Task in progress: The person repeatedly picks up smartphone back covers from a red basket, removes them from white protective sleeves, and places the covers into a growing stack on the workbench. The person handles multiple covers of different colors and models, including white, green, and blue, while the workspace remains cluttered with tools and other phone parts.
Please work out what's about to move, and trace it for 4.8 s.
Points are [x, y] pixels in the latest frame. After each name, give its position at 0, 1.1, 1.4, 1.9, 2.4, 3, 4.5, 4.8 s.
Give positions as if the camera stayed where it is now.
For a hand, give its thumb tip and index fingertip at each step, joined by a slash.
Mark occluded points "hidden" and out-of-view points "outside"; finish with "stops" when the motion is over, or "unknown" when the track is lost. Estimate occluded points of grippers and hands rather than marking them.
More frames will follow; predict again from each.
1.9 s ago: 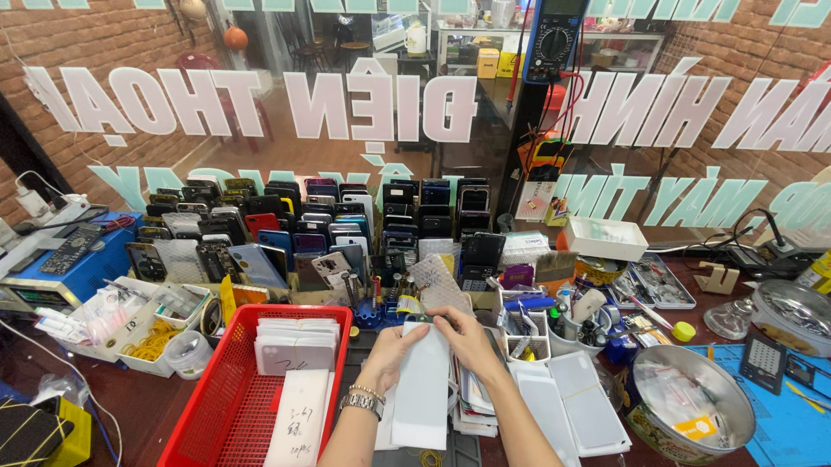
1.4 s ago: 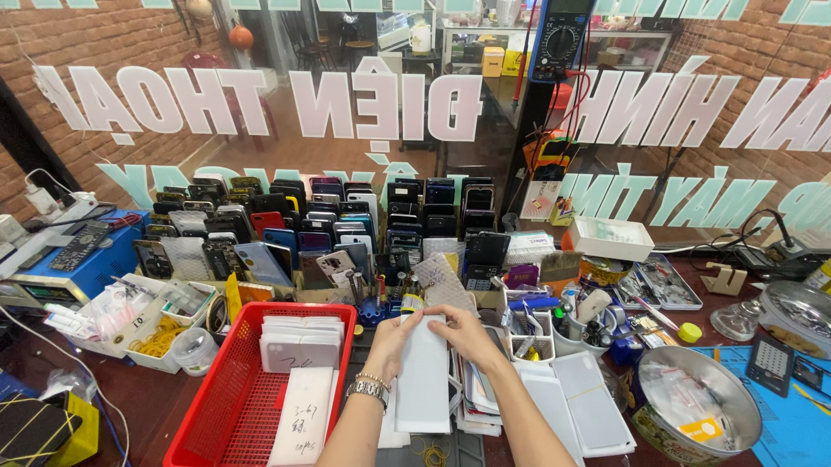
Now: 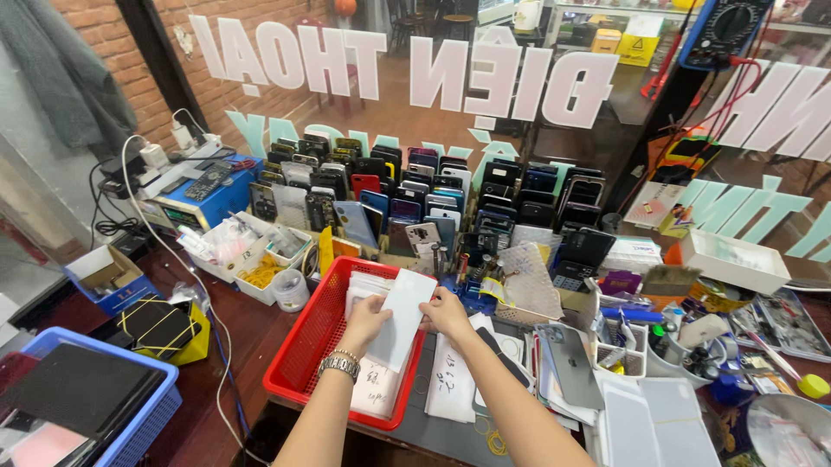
white protective sleeve: [400, 319] [386, 358] [382, 371] stops
white protective sleeve: [452, 379] [452, 379] [452, 379] [452, 379] [452, 375] [492, 323] [512, 391] [509, 390]
left hand: [395, 311]/[394, 298] [375, 353]/[372, 341] [399, 324]/[385, 309] [470, 341]/[462, 335] [454, 379]/[431, 352] [467, 311]/[499, 326] [516, 347]/[516, 350] [522, 353]/[520, 355]
right hand: [420, 304]/[426, 293] [420, 310]/[421, 301] [441, 307]/[441, 300] [546, 337]/[552, 329] [491, 381]/[485, 364] [495, 339]/[496, 325] [553, 374]/[594, 345] [568, 353]/[590, 333]

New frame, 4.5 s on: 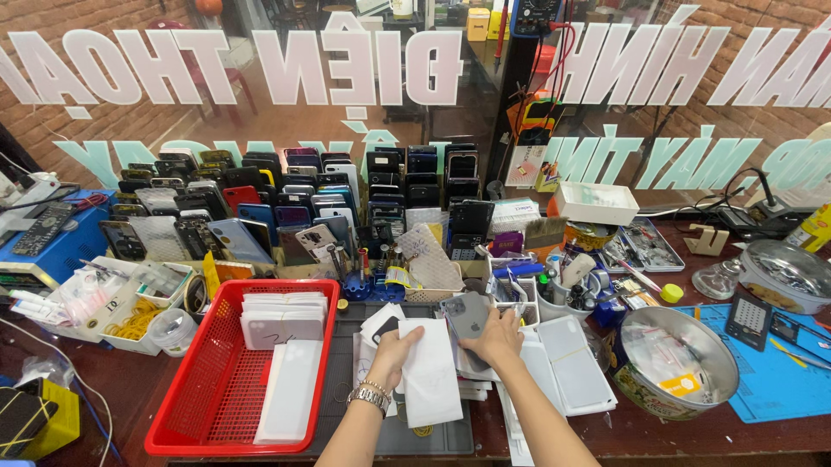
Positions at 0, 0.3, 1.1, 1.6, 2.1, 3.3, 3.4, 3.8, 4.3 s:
gray phone back cover: [473, 328] [471, 321] [447, 302] [445, 321] [475, 261] hidden hidden hidden hidden
white protective sleeve: [430, 372] [426, 373] [389, 297] [407, 370] [418, 348] [409, 346] [406, 342] [370, 297] [275, 331]
left hand: [421, 331]/[424, 333] [427, 335]/[427, 337] [360, 299]/[363, 288] [403, 307]/[422, 333] [423, 328]/[425, 330] [404, 312]/[411, 319] [398, 310]/[407, 314] [334, 320]/[335, 313] [242, 335]/[253, 322]
right hand: [460, 346]/[491, 309] [472, 322]/[487, 298] [456, 298]/[453, 291] [449, 327]/[438, 313] [471, 269]/[474, 258] [427, 281]/[418, 288] [422, 290]/[422, 279] [401, 275]/[405, 268] [302, 355]/[304, 329]

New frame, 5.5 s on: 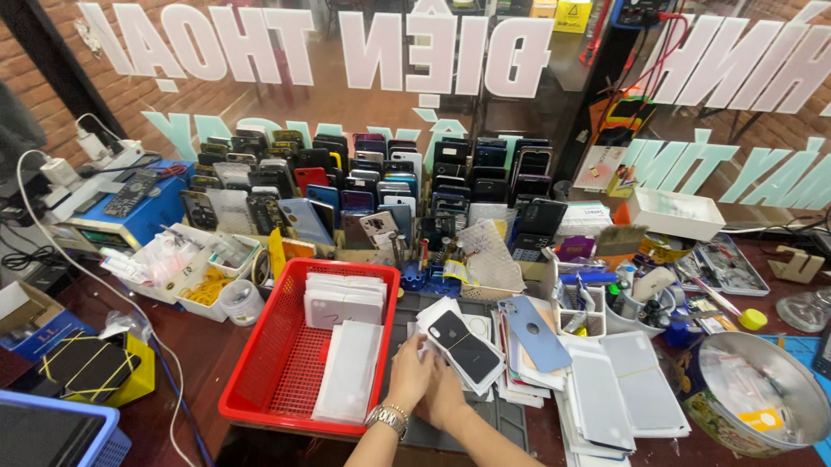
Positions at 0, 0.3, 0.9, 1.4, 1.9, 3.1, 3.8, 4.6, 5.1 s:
blue phone back cover: [534, 333] [534, 333] [534, 333] [534, 333] [534, 333] [534, 333] [529, 336] [521, 266] [508, 276]
white protective sleeve: [423, 357] [426, 361] [458, 305] [505, 327] [501, 324] [487, 299] [475, 353] [482, 352] [475, 359]
left hand: [430, 348]/[424, 335] [407, 331]/[397, 335] [458, 306]/[457, 302] [498, 316]/[492, 306] [496, 323]/[486, 323] [459, 295]/[417, 292] [483, 330]/[480, 323] [500, 336]/[499, 333] [483, 324]/[486, 332]
right hand: [415, 394]/[421, 362] [430, 352]/[435, 352] [496, 328]/[489, 322] [519, 317]/[527, 300] [515, 322]/[524, 310] [518, 305]/[516, 302] [524, 347]/[550, 322] [526, 281]/[529, 269] [516, 288]/[522, 274]

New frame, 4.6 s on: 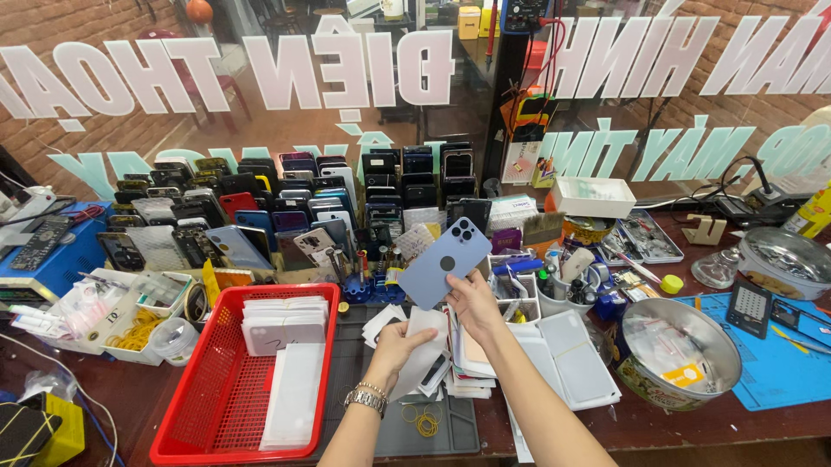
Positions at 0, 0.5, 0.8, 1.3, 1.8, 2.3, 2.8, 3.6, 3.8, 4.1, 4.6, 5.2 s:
blue phone back cover: [444, 263] [431, 275] [418, 296] [408, 356] hidden hidden hidden hidden hidden hidden hidden hidden
white protective sleeve: [418, 352] [411, 359] [410, 363] [412, 358] [390, 326] [346, 331] [343, 336] [353, 315] [377, 318] [404, 290] [398, 339] [404, 327]
stack of back covers in white sleeves: [292, 397] [292, 397] [292, 397] [292, 397] [292, 397] [301, 395] [298, 392] [339, 333] [364, 333] [386, 348] [394, 351] [406, 337]
left hand: [434, 333]/[434, 330] [416, 324]/[421, 332] [415, 326]/[421, 334] [408, 315]/[414, 320] [360, 299]/[359, 295] [301, 381]/[267, 394] [313, 378]/[292, 378] [301, 299]/[334, 293] [333, 305]/[356, 298] [368, 311]/[390, 313] [353, 310]/[388, 314] [386, 306]/[394, 305]
right hand: [452, 276]/[456, 265] [443, 285]/[449, 271] [431, 297]/[435, 268] [422, 298]/[413, 292] [395, 317]/[394, 302] [351, 318]/[349, 310] [351, 322]/[348, 318] [351, 297]/[357, 273] [379, 302]/[383, 283] [408, 275]/[397, 260] [374, 353]/[368, 359] [396, 327]/[409, 296]

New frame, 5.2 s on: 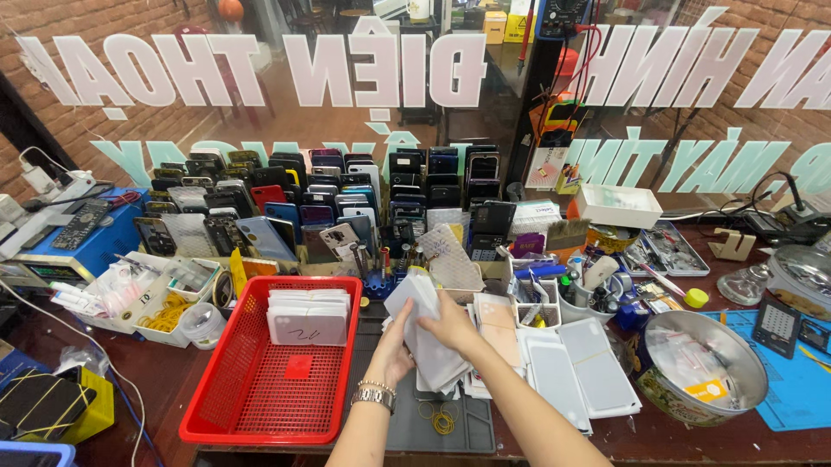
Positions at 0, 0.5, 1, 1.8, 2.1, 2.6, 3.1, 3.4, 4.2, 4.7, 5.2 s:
stack of back covers in white sleeves: [430, 333] [408, 320] [398, 343] [398, 340] [404, 339] [385, 310] [376, 312] [376, 316] [397, 322] [397, 349] [403, 352]
yellow rubber band: hidden hidden hidden hidden hidden [442, 420] [442, 422] [440, 426] [424, 298] [442, 289] [403, 340]
left hand: [409, 302]/[416, 302] [403, 292]/[411, 296] [395, 329]/[389, 315] [396, 324]/[385, 320] [390, 305]/[399, 307] [369, 290]/[368, 288] [363, 294]/[364, 290] [367, 296]/[372, 294] [390, 300]/[399, 300] [406, 327]/[410, 320] [412, 335]/[414, 331]
right hand: [418, 323]/[432, 294] [420, 307]/[421, 293] [406, 355]/[413, 324] [402, 342]/[409, 318] [406, 326]/[405, 317] [455, 303]/[423, 307] [424, 410]/[421, 404] [421, 410]/[419, 399] [416, 309]/[416, 295] [455, 246]/[428, 279] [392, 327]/[398, 343]

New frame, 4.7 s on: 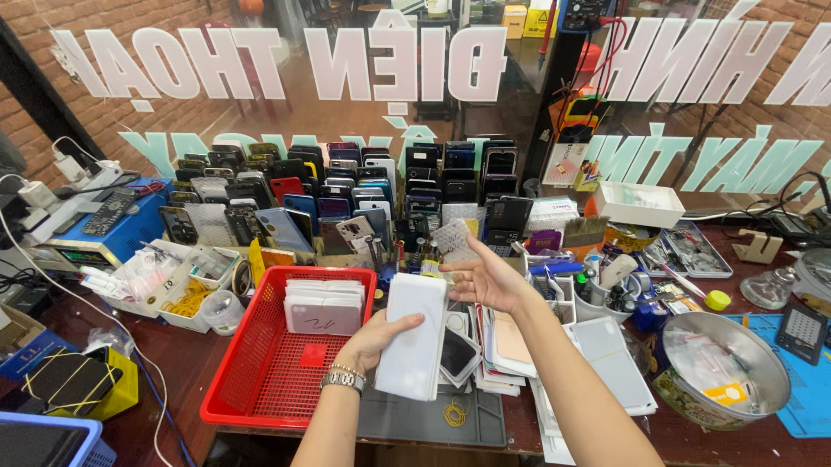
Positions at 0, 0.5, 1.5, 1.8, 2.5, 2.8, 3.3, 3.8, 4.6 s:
stack of back covers in white sleeves: [412, 336] [418, 340] [444, 321] [446, 311] [391, 299] [342, 298] [312, 326] [308, 322] [318, 320]
yellow rubber band: [457, 280] [417, 328] [442, 313] [443, 303] [391, 295] [342, 298] hidden hidden hidden
left hand: [421, 316]/[425, 310] [426, 324]/[428, 321] [417, 307]/[423, 298] [408, 311]/[423, 301] [377, 290]/[378, 282] [313, 294]/[305, 288] [317, 330]/[297, 331] [326, 321]/[290, 309] [420, 322]/[403, 322]
right hand: [471, 237]/[444, 269] [407, 315]/[412, 332] [452, 293]/[449, 299] [453, 284]/[452, 288] [410, 318]/[405, 307] [366, 305]/[364, 297] [339, 328]/[333, 310] [338, 318]/[331, 301] [460, 312]/[460, 303]

